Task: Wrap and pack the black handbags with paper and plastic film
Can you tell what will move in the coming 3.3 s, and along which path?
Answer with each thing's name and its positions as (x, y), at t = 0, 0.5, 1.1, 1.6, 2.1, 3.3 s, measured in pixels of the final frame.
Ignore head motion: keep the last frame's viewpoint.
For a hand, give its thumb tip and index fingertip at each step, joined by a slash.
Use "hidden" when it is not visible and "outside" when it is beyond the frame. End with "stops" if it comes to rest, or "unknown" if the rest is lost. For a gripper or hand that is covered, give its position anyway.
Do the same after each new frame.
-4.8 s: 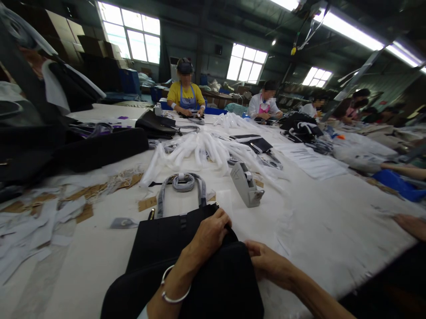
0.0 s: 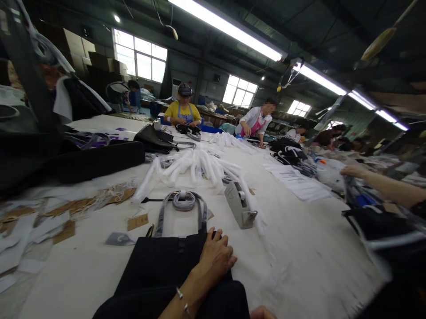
black handbag with gray wrapped handles: (174, 279) (176, 277) (176, 274) (170, 269) (170, 282) (177, 291)
white wrapping paper strip: hidden hidden hidden hidden (225, 203) (155, 275)
left hand: (237, 259)/(230, 255) (234, 258)/(230, 254) (236, 258)/(233, 252) (237, 259)/(233, 252) (215, 221)/(215, 212) (133, 272)/(148, 271)

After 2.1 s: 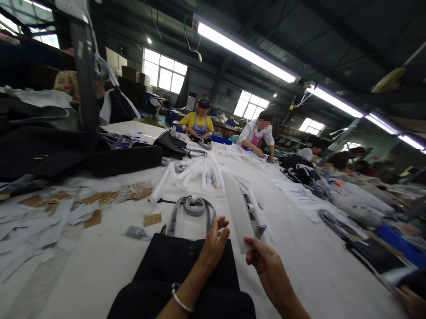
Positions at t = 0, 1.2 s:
black handbag with gray wrapped handles: (183, 279) (188, 290)
white wrapping paper strip: (237, 211) (168, 271)
left hand: (228, 227)/(227, 219) (150, 263)/(162, 266)
right hand: (255, 239)/(245, 240) (201, 229)/(199, 227)

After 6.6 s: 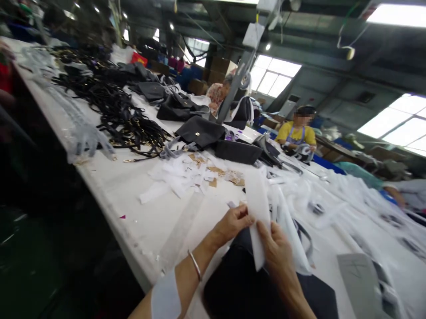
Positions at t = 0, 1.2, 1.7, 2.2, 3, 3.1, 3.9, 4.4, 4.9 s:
black handbag with gray wrapped handles: (260, 284) hidden hidden (252, 261) (288, 298) (288, 297) (284, 294) stops
white wrapping paper strip: (258, 213) hidden hidden (250, 219) (250, 222) (251, 219) (247, 223) (243, 227) (242, 229)

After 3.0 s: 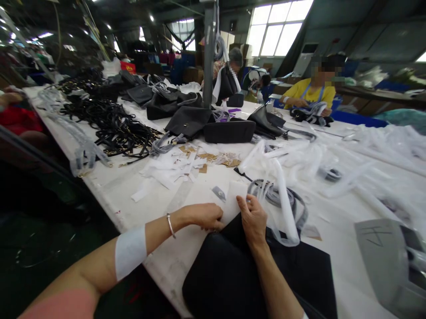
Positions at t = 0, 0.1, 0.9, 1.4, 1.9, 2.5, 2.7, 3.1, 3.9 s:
white wrapping paper strip: (233, 202) (234, 200) (232, 204) (228, 208) (227, 210) (231, 206) (231, 206) (231, 206) (224, 204)
left hand: (220, 229)/(213, 228) (228, 224)/(221, 222) (214, 231)/(212, 233) (210, 236)/(214, 235) unknown
right hand: (239, 197)/(241, 201) (238, 196)/(241, 207) (236, 195)/(241, 193) (233, 197)/(234, 195) (236, 197)/(236, 198) (240, 195)/(239, 198) (241, 195)/(241, 198) (242, 196)/(241, 195) (222, 212)/(221, 214)

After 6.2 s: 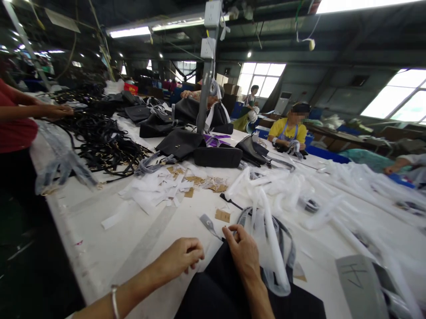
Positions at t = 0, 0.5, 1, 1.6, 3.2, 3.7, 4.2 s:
black handbag with gray wrapped handles: (243, 297) (241, 282) (240, 282) (240, 284) (230, 243) (226, 250) (222, 257)
white wrapping paper strip: (212, 248) (221, 239) (217, 239) hidden hidden hidden (215, 244)
left hand: (202, 254)/(200, 260) (224, 245)/(211, 252) (216, 250)/(215, 250) (214, 250)/(220, 249) (221, 263)/(219, 256) (223, 253)/(218, 248) (217, 259)/(209, 260)
right hand: (226, 228)/(229, 231) (226, 234)/(223, 228) (223, 235)/(223, 236) (224, 244)/(227, 243) unknown

